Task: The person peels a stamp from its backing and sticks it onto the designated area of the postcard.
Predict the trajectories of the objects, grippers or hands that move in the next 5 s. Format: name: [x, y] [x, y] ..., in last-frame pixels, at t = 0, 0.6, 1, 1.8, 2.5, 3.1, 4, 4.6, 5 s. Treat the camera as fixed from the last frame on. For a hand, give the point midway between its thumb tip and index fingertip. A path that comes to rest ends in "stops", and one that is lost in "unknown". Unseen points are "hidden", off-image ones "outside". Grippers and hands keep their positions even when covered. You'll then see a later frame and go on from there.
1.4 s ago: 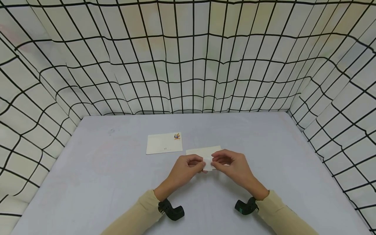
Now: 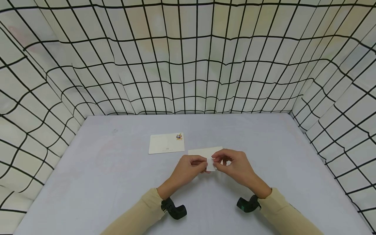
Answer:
postage stamp with dark picture and white back: [210, 164] [211, 164] [210, 162] [207, 159] [206, 159] [207, 160] [209, 161] [218, 149] [219, 145]
small translucent stamp backing: [211, 164] [212, 165] [215, 165] [212, 186] stops
left hand: [201, 164] [201, 162] [201, 160] [197, 158] stops
right hand: [206, 161] [208, 162] [209, 163] [207, 182] [211, 176] [208, 161] [207, 160] [213, 147] [213, 142]

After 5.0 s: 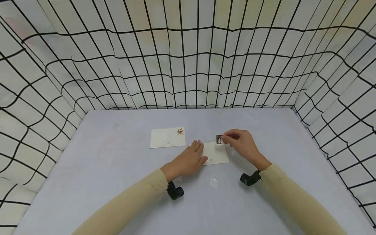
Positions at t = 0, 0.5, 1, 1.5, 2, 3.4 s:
right hand: [214, 137] [215, 140] [215, 141] [215, 142] [215, 143] [209, 157]

